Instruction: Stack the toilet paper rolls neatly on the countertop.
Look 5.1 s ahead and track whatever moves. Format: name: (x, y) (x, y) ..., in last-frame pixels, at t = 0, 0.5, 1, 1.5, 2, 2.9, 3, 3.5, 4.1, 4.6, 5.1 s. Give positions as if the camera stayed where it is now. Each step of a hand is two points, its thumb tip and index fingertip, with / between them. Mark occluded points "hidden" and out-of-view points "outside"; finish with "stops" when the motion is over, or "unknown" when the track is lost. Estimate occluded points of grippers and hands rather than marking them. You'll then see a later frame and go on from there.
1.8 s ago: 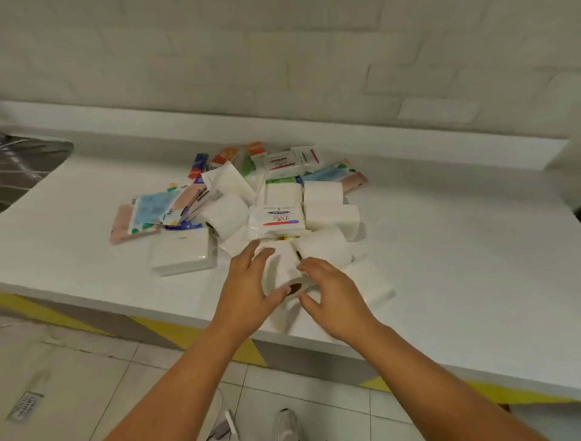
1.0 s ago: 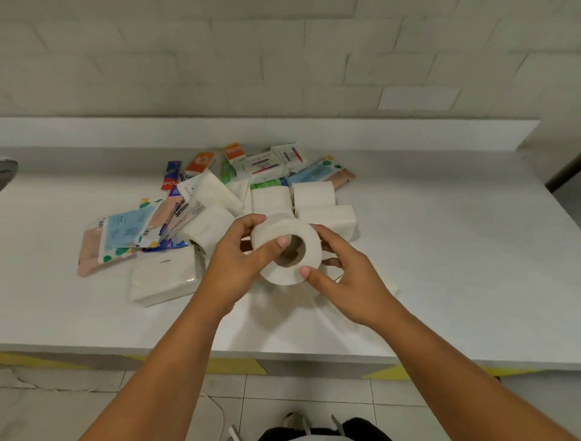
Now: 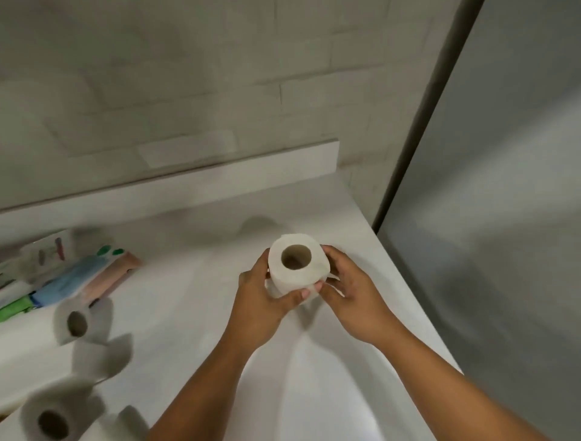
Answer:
white toilet paper roll: (298, 265) (315, 200) (313, 175) stops
white toilet paper roll: (44, 418) (44, 418) (44, 418) (44, 418) (44, 418) outside outside (32, 406) (221, 349) (333, 273) (336, 209)
left hand: (315, 289)/(293, 246) (323, 213)/(305, 184) (318, 184)/(302, 160) (316, 181)/(297, 163) (239, 256)/(229, 236) outside outside outside (196, 384)/(200, 345) (328, 287)/(318, 238) (353, 221)/(336, 189)
right hand: (314, 281)/(314, 247) (334, 196)/(335, 187) (330, 168)/(330, 159) (334, 175)/(338, 165) (276, 260)/(270, 237) outside/(2, 423) outside outside/(11, 392) (192, 419)/(197, 318) (339, 290)/(343, 240) (354, 211)/(354, 189)

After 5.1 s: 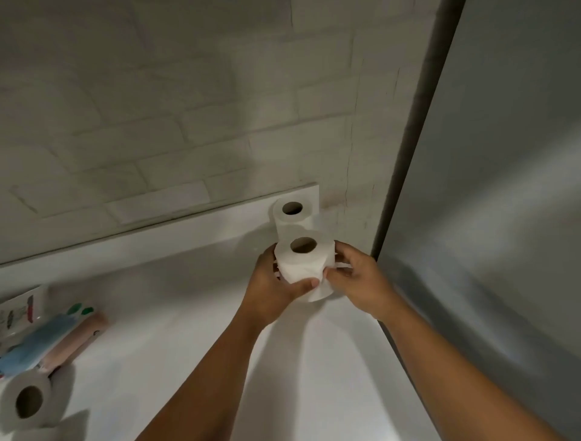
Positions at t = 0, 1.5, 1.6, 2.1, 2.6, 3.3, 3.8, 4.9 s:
white toilet paper roll: (306, 264) (306, 248) stops
white toilet paper roll: (25, 400) (25, 400) (25, 400) (25, 400) (24, 391) (79, 369) (202, 332) (294, 188)
left hand: (318, 283)/(299, 248) (211, 313)/(204, 295) (165, 340)/(160, 321) outside outside outside (131, 388)/(140, 322) (297, 200)/(281, 168)
right hand: (321, 270)/(322, 244) (244, 297)/(244, 270) (200, 324)/(199, 299) outside outside outside (150, 372)/(165, 319) (314, 187)/(307, 179)

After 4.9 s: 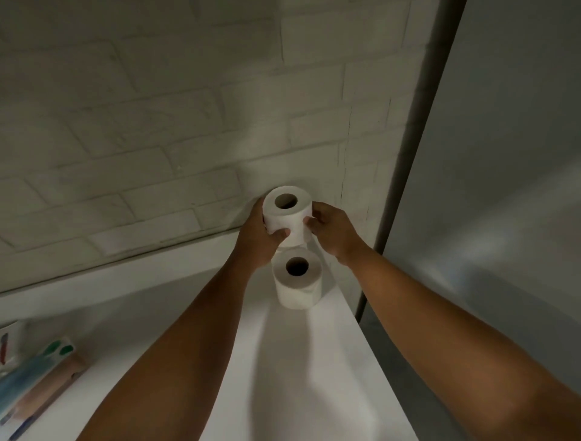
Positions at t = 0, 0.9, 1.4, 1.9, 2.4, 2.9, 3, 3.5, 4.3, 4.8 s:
left hand: (291, 230)/(274, 197) (272, 240)/(249, 207) (142, 350)/(143, 316) outside outside outside outside outside outside outside
right hand: (308, 217)/(301, 208) (303, 227)/(302, 210) (175, 317)/(165, 294) outside outside outside outside outside outside outside

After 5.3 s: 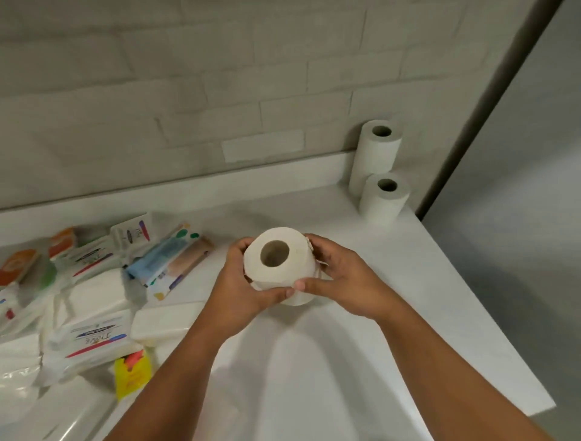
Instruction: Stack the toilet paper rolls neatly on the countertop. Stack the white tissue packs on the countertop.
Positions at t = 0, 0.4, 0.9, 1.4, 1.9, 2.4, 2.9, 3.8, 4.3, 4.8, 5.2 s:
white toilet paper roll: (281, 265) (387, 204) (404, 160) (397, 167) stops
white tissue pack: (218, 427) (218, 427) (218, 427) (218, 427) (218, 427) (218, 427) (218, 427) (257, 375) (314, 293) (321, 227) (321, 204)
left hand: (295, 292)/(264, 244) (397, 218)/(376, 179) (425, 170)/(403, 141) (371, 147)/(383, 150) (372, 145)/(385, 151) (355, 185)/(344, 176) (243, 346)/(245, 324) outside/(218, 371) (306, 306)/(285, 278) (322, 247)/(309, 227) (318, 213)/(303, 199)
right hand: (294, 283)/(293, 240) (404, 202)/(402, 183) (427, 156)/(419, 150) (426, 143)/(406, 150) (421, 144)/(404, 151) (402, 165)/(402, 145) (267, 346)/(255, 321) (252, 393)/(256, 368) (333, 294)/(329, 277) (338, 223)/(343, 212) (337, 206)/(344, 193)

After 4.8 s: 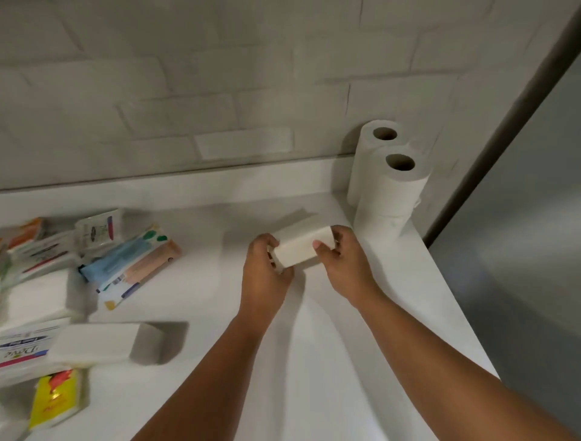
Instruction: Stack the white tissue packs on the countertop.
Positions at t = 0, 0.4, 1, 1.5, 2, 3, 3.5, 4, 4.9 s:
white tissue pack: (301, 244) (308, 214) (313, 195) (313, 195) (311, 205) stops
white tissue pack: (105, 345) (105, 345) (105, 345) (105, 345) (105, 345) (123, 341) (189, 334) (278, 275) (312, 180)
left hand: (295, 269)/(280, 245) (299, 227)/(284, 208) (306, 212)/(294, 195) (305, 214)/(289, 194) (278, 300)/(270, 279) (86, 366)/(85, 317) (156, 331)/(158, 301) (251, 284)/(248, 278) (297, 183)/(288, 188)
right hand: (316, 242)/(325, 230) (322, 221)/(335, 205) (330, 202)/(343, 187) (329, 205)/(347, 187) (294, 301)/(310, 273) (128, 365)/(155, 317) (206, 323)/(225, 303) (303, 274)/(306, 266) (333, 182)/(337, 173)

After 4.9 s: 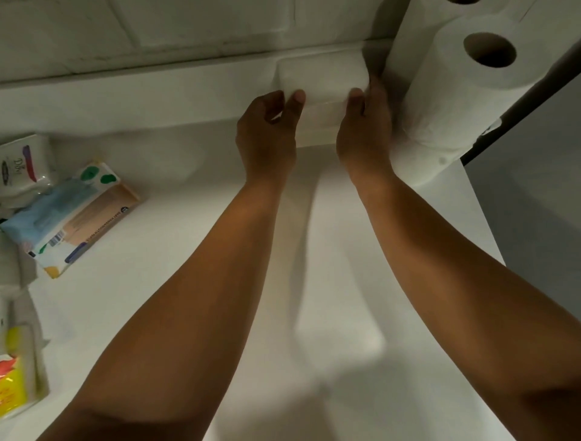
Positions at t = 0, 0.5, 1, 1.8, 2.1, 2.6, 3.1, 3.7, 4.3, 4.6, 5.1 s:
white tissue pack: outside outside outside outside outside outside (90, 295) (313, 186) (329, 158) stops
left hand: (301, 91)/(285, 99) (298, 86)/(281, 92) (179, 240)/(184, 222) outside outside outside outside (274, 211)/(262, 193) (309, 168)/(305, 162) (310, 166)/(308, 159) (311, 153)/(297, 151)
right hand: (358, 90)/(363, 74) (347, 104)/(383, 70) (235, 247)/(251, 209) outside outside outside (31, 351)/(71, 300) (339, 193)/(341, 174) (354, 166)/(364, 141) (356, 165)/(358, 144) (353, 165)/(374, 120)

